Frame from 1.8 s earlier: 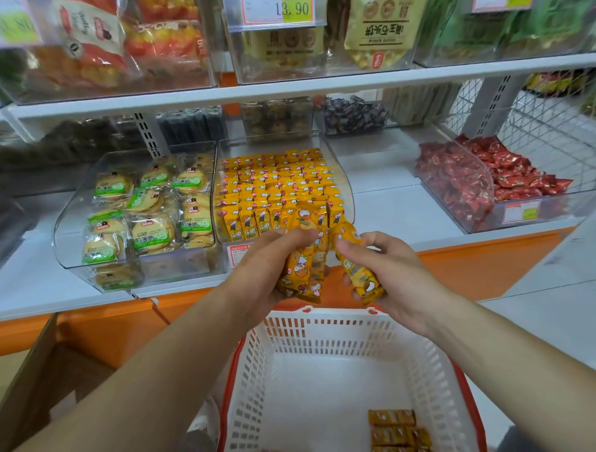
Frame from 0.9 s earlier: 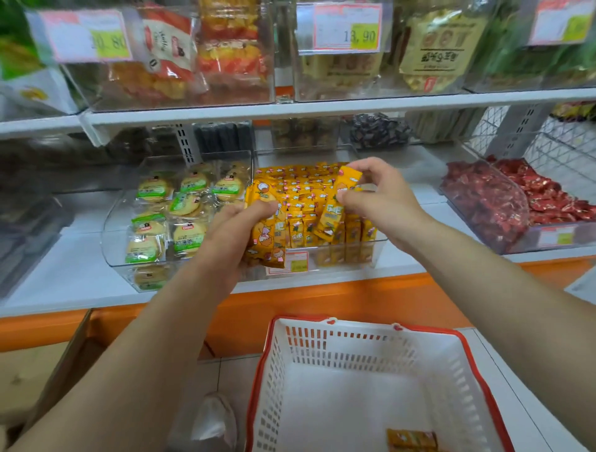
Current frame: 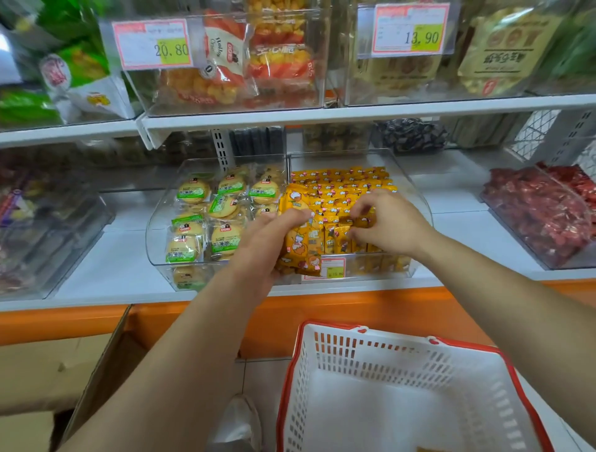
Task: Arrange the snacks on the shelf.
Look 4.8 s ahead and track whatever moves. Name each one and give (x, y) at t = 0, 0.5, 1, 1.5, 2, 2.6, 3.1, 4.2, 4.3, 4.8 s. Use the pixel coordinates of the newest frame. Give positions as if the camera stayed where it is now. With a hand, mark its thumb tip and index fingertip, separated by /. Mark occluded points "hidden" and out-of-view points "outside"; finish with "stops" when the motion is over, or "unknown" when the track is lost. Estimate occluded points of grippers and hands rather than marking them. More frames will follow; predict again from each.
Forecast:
yellow snack packet: hidden (389, 260) (374, 220) (331, 237) hidden hidden hidden hidden hidden hidden
yellow snack packet: hidden hidden hidden hidden (336, 245) (408, 255) (390, 266) (315, 238) (316, 237) hidden
yellow snack packet: (298, 231) (369, 260) (299, 227) (277, 222) (319, 245) (376, 260) (336, 239) (266, 231) (267, 232) (330, 245)
left hand: (312, 212)/(303, 216) (391, 236)/(396, 239) (320, 212)/(301, 208) (297, 210)/(278, 205) (352, 237)/(331, 227) (414, 261)/(400, 246) (369, 240)/(356, 238) (281, 228)/(261, 210) (287, 236)/(265, 215) (337, 257)/(325, 234)
right hand: (347, 234)/(353, 219) (386, 258)/(385, 231) (382, 214)/(391, 196) (329, 246)/(333, 227) (369, 241)/(361, 231) (421, 230)/(395, 231) (392, 275)/(389, 255) (312, 246)/(316, 229) (312, 246)/(318, 225) (343, 234)/(343, 231)

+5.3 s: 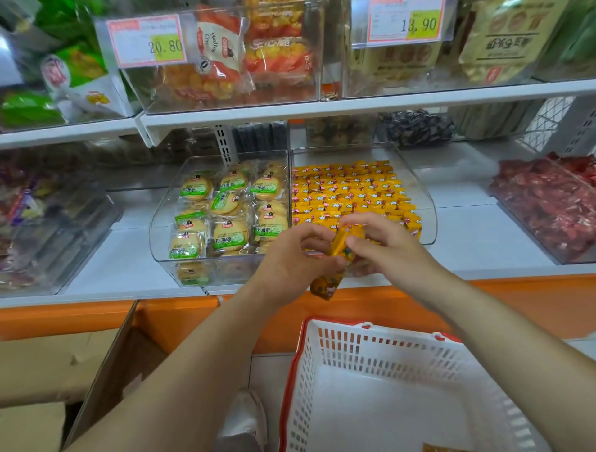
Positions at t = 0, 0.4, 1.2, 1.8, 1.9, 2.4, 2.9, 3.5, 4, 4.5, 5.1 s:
yellow snack packet: (336, 260) (337, 205) (304, 228) (303, 234) (303, 234) hidden hidden hidden hidden hidden hidden
yellow snack packet: hidden hidden hidden hidden hidden outside outside outside (445, 451) (439, 375) (493, 283)
yellow snack packet: hidden hidden hidden hidden hidden hidden hidden hidden outside (431, 395) (448, 301)
yellow snack packet: hidden hidden hidden hidden hidden outside outside outside outside (407, 392) (436, 284)
yellow snack packet: hidden hidden hidden hidden hidden outside outside outside outside (393, 373) (401, 266)
left hand: (342, 261)/(335, 241) (303, 251)/(282, 232) (308, 249)/(286, 244) (328, 250)/(314, 236) (357, 297)/(348, 282) outside/(406, 439) outside outside outside (409, 383)/(401, 382) (454, 305)/(424, 264)
right hand: (344, 237)/(337, 217) (352, 203)/(362, 191) (298, 232)/(297, 213) (339, 257)/(341, 241) (377, 294)/(377, 278) (451, 437)/(451, 420) outside outside outside (431, 383)/(426, 378) (464, 301)/(445, 275)

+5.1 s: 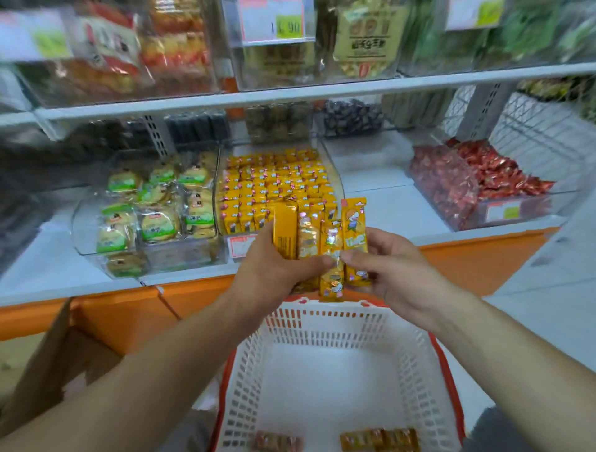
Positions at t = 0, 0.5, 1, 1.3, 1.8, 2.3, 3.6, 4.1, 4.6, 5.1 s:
yellow snack packet: (355, 240) (350, 208) (331, 199) (328, 217) (326, 225) hidden hidden hidden hidden hidden
yellow snack packet: (331, 260) (269, 227) (284, 234) (289, 240) (284, 240) (297, 238) (315, 216) hidden hidden hidden
yellow snack packet: (308, 244) (248, 216) (263, 221) (270, 228) (266, 227) (277, 225) (278, 238) (305, 215) (306, 206) (302, 216)
yellow snack packet: (285, 233) (229, 207) (246, 211) (255, 216) (250, 216) (260, 216) (262, 222) (270, 223) (257, 218) (264, 221)
left hand: (332, 262)/(316, 232) (270, 228)/(254, 209) (284, 230)/(264, 209) (289, 236)/(268, 215) (284, 235)/(265, 214) (295, 232)/(284, 216) (290, 239)/(282, 227) (290, 238)/(290, 229) (276, 223)/(271, 219) (278, 230)/(275, 226)
right hand: (338, 258)/(331, 240) (337, 219)/(355, 186) (332, 200)/(331, 184) (330, 213)/(323, 201) (322, 232)/(319, 208) (298, 213)/(293, 199) (313, 223)/(310, 198) (307, 201)/(308, 195) (307, 199)/(313, 178) (306, 212)/(297, 196)

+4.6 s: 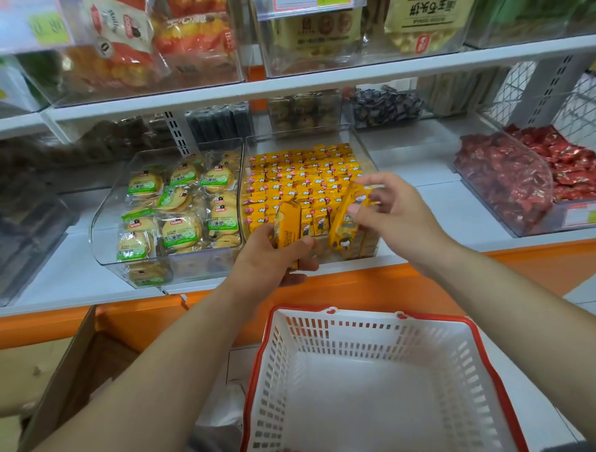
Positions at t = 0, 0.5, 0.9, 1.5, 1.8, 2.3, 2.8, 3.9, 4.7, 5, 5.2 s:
yellow snack packet: (347, 217) (341, 228) (338, 235) hidden hidden hidden hidden hidden hidden hidden hidden
yellow snack packet: (289, 230) (296, 234) (295, 238) (315, 237) (301, 230) (305, 202) (321, 234) hidden hidden hidden hidden
yellow snack packet: hidden hidden hidden hidden hidden hidden hidden outside (407, 450) (372, 434) (377, 425)
yellow snack packet: hidden hidden hidden hidden hidden hidden hidden outside (343, 426) (319, 451) outside
left hand: (310, 235)/(303, 230) (312, 243)/(308, 238) (310, 247)/(306, 240) (327, 254)/(310, 231) (298, 223)/(284, 208) (311, 204)/(301, 176) (327, 223)/(323, 211) (372, 433)/(363, 419) (344, 434)/(338, 427) outside/(308, 449) outside
right hand: (347, 207)/(354, 181) (344, 221)/(333, 202) (339, 244)/(333, 217) (327, 220)/(324, 210) (319, 250)/(323, 243) (365, 218)/(378, 178) (366, 218)/(377, 172) (395, 427)/(396, 413) outside/(406, 442) outside/(376, 437) outside/(378, 429)

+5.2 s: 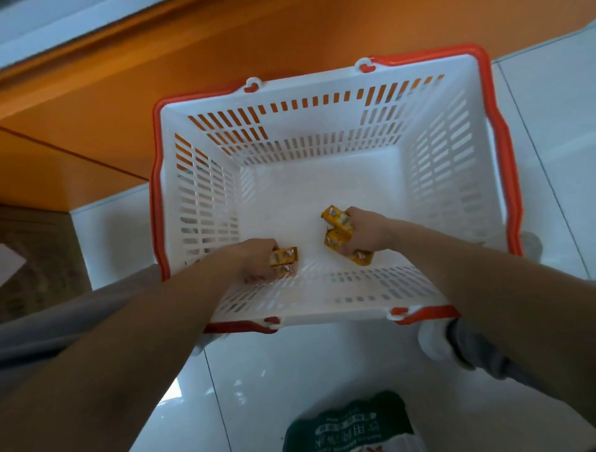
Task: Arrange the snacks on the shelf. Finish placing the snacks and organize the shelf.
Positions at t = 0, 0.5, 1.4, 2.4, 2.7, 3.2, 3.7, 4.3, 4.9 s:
yellow snack packet: (339, 220) (353, 135) hidden hidden hidden hidden hidden hidden hidden
yellow snack packet: (347, 247) (329, 164) hidden hidden hidden hidden hidden hidden hidden
yellow snack packet: (283, 256) (282, 148) hidden hidden hidden hidden hidden hidden hidden
pink snack packet: (277, 270) (303, 167) hidden hidden hidden hidden hidden hidden hidden
left hand: (281, 276)/(275, 258) (312, 162)/(312, 160) unknown
right hand: (337, 251)/(343, 223) (323, 165)/(317, 159) unknown

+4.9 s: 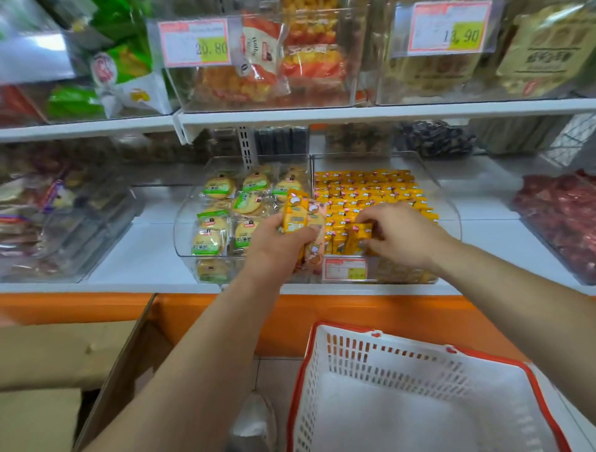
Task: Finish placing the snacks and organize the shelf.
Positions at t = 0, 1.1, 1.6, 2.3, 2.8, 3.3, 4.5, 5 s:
yellow snack packet: (295, 219) (423, 266) (437, 268) (351, 216) (334, 248) hidden hidden hidden
pink snack packet: (315, 235) (416, 305) (394, 260) (280, 222) (285, 224) (342, 243) (325, 236) (321, 232)
left hand: (314, 227)/(313, 225) (438, 294)/(430, 273) (400, 254)/(386, 239) (302, 226)/(289, 224) (298, 229)/(295, 223) (349, 254)/(345, 236) (326, 260)/(305, 248) (320, 233)/(302, 215)
right hand: (360, 241)/(354, 221) (423, 263)/(416, 240) (415, 285)/(426, 218) (348, 212)/(357, 189) (336, 262)/(333, 239) (342, 229)/(335, 211) (314, 245)/(315, 224) (318, 242)/(311, 219)

